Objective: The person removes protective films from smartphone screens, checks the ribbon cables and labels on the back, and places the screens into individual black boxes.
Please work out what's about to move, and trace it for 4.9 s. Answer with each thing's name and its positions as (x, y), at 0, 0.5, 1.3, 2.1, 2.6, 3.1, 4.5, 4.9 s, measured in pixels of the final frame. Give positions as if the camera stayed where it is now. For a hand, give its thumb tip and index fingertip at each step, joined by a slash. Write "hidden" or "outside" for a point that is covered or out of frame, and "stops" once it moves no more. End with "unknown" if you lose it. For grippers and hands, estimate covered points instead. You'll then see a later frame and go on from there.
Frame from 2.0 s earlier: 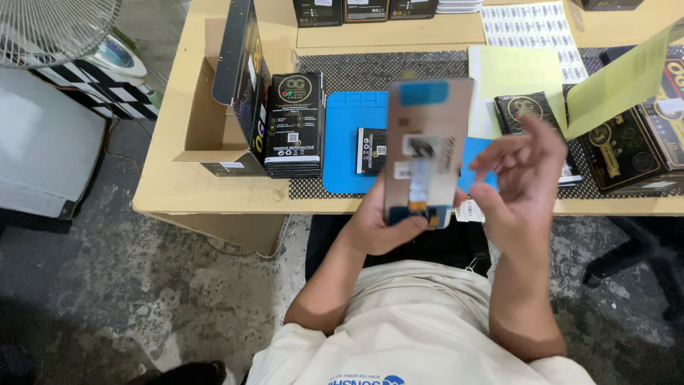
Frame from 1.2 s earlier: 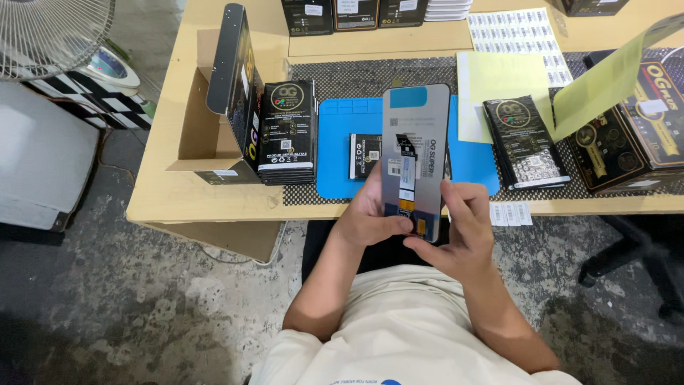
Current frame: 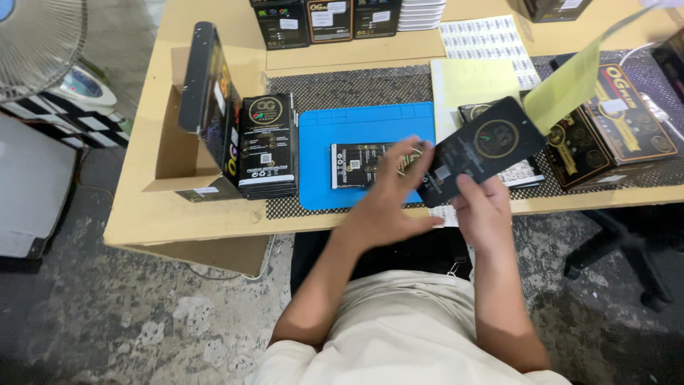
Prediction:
smartphone screen: (479, 151) (529, 146) (486, 151) hidden hidden hidden hidden hidden
black screen sleeve: (366, 165) (394, 178) (421, 185) (489, 156) (508, 136) (500, 136) (482, 141) (482, 141)
black screen sleeve: (266, 139) (266, 139) (266, 139) (266, 139) (266, 139) (266, 139) (256, 147) (278, 171)
left hand: (445, 222)/(434, 148) (416, 207)/(407, 140) (448, 215)/(432, 140) (508, 181)/(464, 106) (496, 195)/(487, 150) (496, 191)/(490, 151) (291, 203)/(269, 170) (278, 219)/(270, 203)
right hand: (462, 176)/(459, 178) (514, 173)/(515, 177) (467, 177)/(454, 169) (439, 228)/(477, 164) (521, 155)/(537, 132) (502, 162)/(523, 143) (290, 201)/(283, 171) (306, 189)/(315, 151)

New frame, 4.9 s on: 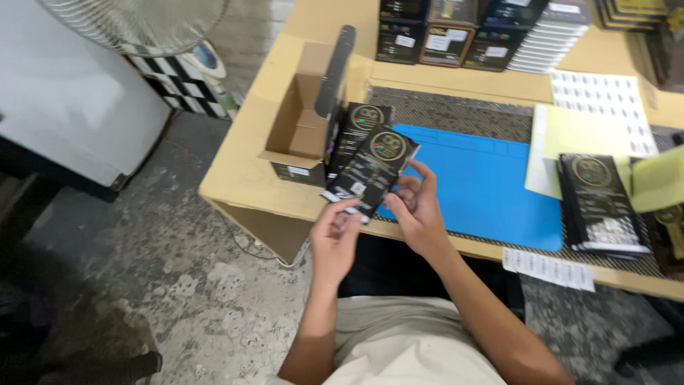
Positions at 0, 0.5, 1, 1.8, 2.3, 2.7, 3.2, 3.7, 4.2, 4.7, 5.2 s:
black screen sleeve: (371, 172) (437, 220) (486, 229) (544, 192) (471, 193) stops
smartphone screen: hidden hidden hidden (655, 229) (620, 220) (581, 198) (512, 127) (546, 143) (566, 153) (584, 159) (568, 163)
left hand: (358, 216)/(356, 200) (382, 243)/(368, 196) (460, 256)/(437, 185) (485, 215)/(475, 147) (489, 189)/(509, 170) (505, 228)/(518, 188) (491, 153)/(492, 105) (496, 232)/(505, 121) (519, 212)/(518, 130) (528, 230)/(521, 130) (511, 222)/(509, 134)
right hand: (391, 196)/(409, 163) (493, 232)/(505, 224) (542, 251)/(543, 244) outside outside (627, 155)/(616, 147) (513, 202)/(582, 131) (516, 234)/(636, 169) (538, 252)/(652, 192) (543, 262)/(639, 210) (519, 249)/(618, 195)

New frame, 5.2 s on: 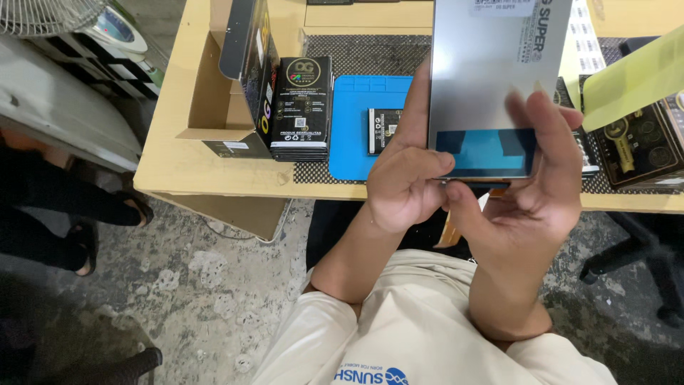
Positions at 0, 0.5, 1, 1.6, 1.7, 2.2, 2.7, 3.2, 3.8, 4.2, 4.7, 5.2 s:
smartphone screen: (494, 80) (485, 79) (455, 67) (452, 56) (448, 49) (450, 12) (449, 24) (448, 35) (484, 81) (496, 91) (432, 57) (451, 57)
left hand: (447, 157)/(437, 59) (445, 164)/(427, 58) (421, 139)/(407, 37) (420, 124)/(403, 13) (416, 108)/(399, 0) (417, 46)/(414, 39) (430, 62)/outside (426, 77)/outside (478, 172)/(444, 67) (470, 194)/(432, 90) (440, 109)/(413, 49) (459, 124)/(437, 60)
right hand: (452, 184)/(542, 106) (469, 184)/(550, 102) (461, 178)/(529, 102) (457, 182)/(431, 188) (452, 199)/(436, 197) (434, 205)/(449, 189) (451, 190)/(478, 171) (447, 166)/(474, 161) (525, 50)/(526, 44) (539, 147)/(546, 95) (438, 144)/(503, 62) (441, 147)/(519, 59)

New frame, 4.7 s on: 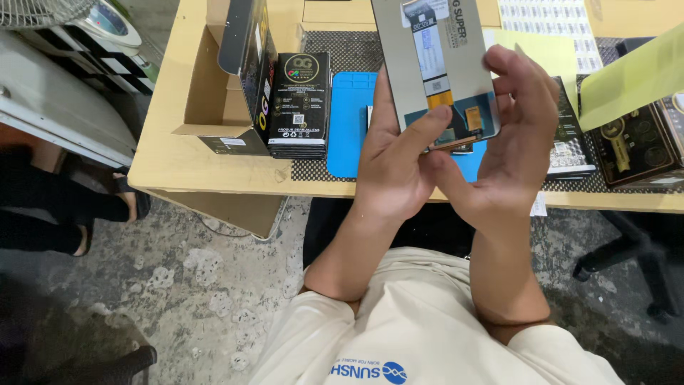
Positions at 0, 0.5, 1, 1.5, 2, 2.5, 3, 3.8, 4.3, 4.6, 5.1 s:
smartphone screen: (433, 56) (452, 55) (473, 60) (481, 77) (492, 123) (487, 155) (493, 114) (470, 77) (509, 54) (500, 60) (505, 84)
left hand: (441, 108)/(413, 47) (460, 124)/(438, 59) (463, 136)/(461, 69) (448, 167)/(468, 88) (423, 194)/(475, 136) (415, 208)/(466, 161) (434, 193)/(460, 110) (437, 155)/(437, 81) (476, 157)/(461, 80) (472, 159)/(481, 124) (481, 196)/(504, 190)
right hand: (438, 144)/(506, 62) (442, 148)/(522, 59) (502, 158)/(534, 125) (492, 184)/(478, 169) (543, 122)/(571, 86) (541, 194)/(539, 72) (568, 125)/(624, 23) (455, 150)/(490, 67) (496, 103)/(550, 37) (492, 111)/(529, 33) (466, 152)/(492, 62)

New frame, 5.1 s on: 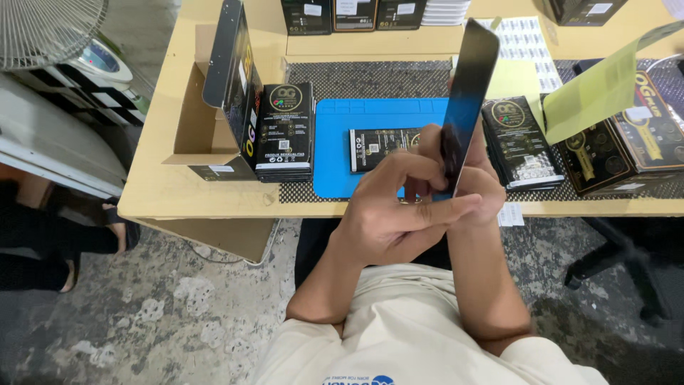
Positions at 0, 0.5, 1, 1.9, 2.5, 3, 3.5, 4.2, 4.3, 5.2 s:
smartphone screen: (466, 107) (455, 129) (495, 105) (459, 84) (450, 91) (416, 81) (444, 85) (459, 99) (462, 103) (473, 111)
clear printed protective film: hidden hidden (495, 105) hidden hidden (416, 81) (444, 85) (453, 141) (456, 151) (453, 174)
left hand: (453, 209)/(472, 202) (477, 145)/(486, 133) (467, 150)/(479, 128) (437, 164)/(440, 154) (417, 159)/(428, 168) (375, 144)/(362, 131) (407, 153)/(404, 128) (396, 151)/(398, 120) (398, 148)/(403, 117) (399, 133)/(407, 89)
right hand: (440, 169)/(455, 88) (436, 151)/(429, 90) (477, 136)/(451, 93) (448, 134)/(491, 87) (441, 156)/(487, 91) (473, 77)/(498, 38) (516, 39)/(519, 39) (497, 168)/(504, 164) (516, 177)/(520, 173) (533, 195)/(527, 188)

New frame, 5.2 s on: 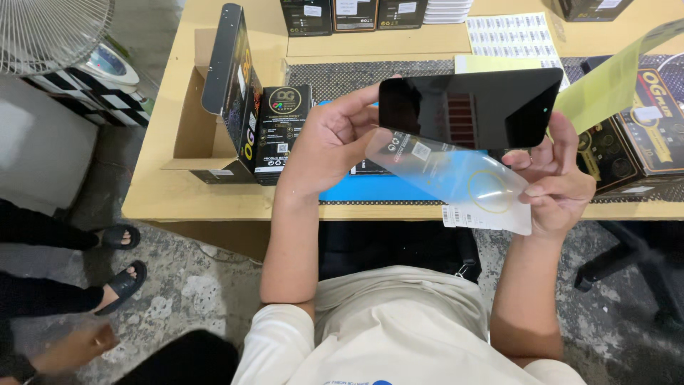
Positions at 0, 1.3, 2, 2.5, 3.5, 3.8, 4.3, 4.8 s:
smartphone screen: (468, 110) (445, 104) (428, 110) (424, 103) (438, 123) (445, 119) (442, 113) (446, 105)
clear printed protective film: (449, 174) (423, 176) (414, 176) (424, 103) (438, 121) (445, 115) (441, 102) (444, 77)
left hand: (391, 133)/(399, 88) (356, 134)/(361, 78) (346, 139)/(349, 92) (346, 129)/(350, 88) (355, 113)/(364, 103) (363, 117)/(372, 94) (355, 110)/(367, 90) (352, 89)/(367, 69)
right hand: (533, 195)/(526, 188) (514, 199)/(506, 192) (508, 198)/(500, 181) (530, 120)/(540, 107) (519, 149)/(524, 135) (529, 115)/(533, 107) (541, 79)/(544, 75) (562, 59)/(565, 52)

